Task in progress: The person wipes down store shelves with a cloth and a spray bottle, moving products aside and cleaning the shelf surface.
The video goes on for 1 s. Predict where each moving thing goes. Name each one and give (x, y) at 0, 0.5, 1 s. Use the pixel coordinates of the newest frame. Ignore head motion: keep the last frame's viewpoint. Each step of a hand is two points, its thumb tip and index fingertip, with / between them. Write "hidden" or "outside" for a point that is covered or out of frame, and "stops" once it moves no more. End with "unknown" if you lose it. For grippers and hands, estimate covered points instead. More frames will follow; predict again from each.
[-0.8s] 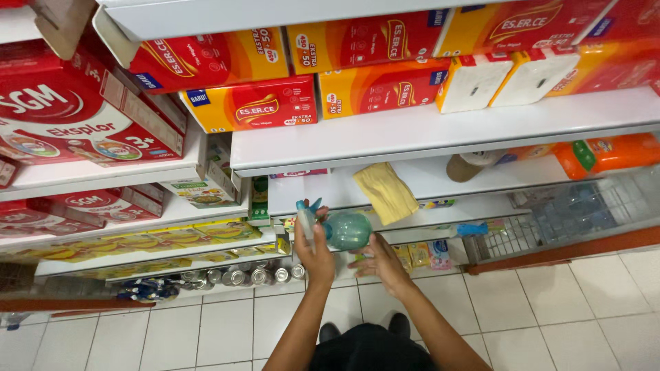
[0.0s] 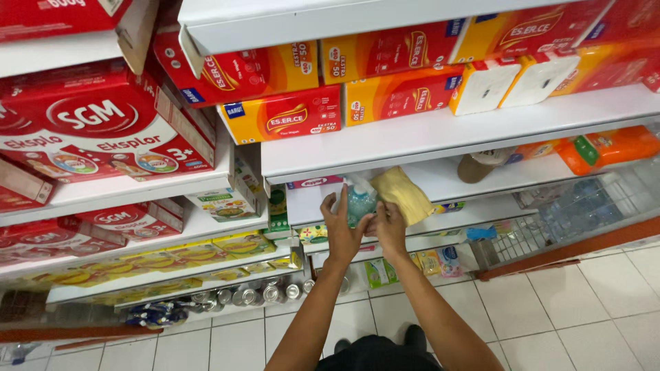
left hand: (370, 215)/(342, 186) (357, 216)/(337, 203) (462, 235)/(457, 237)
right hand: (379, 204)/(377, 206) (397, 214)/(390, 217) (491, 221)/(488, 230)

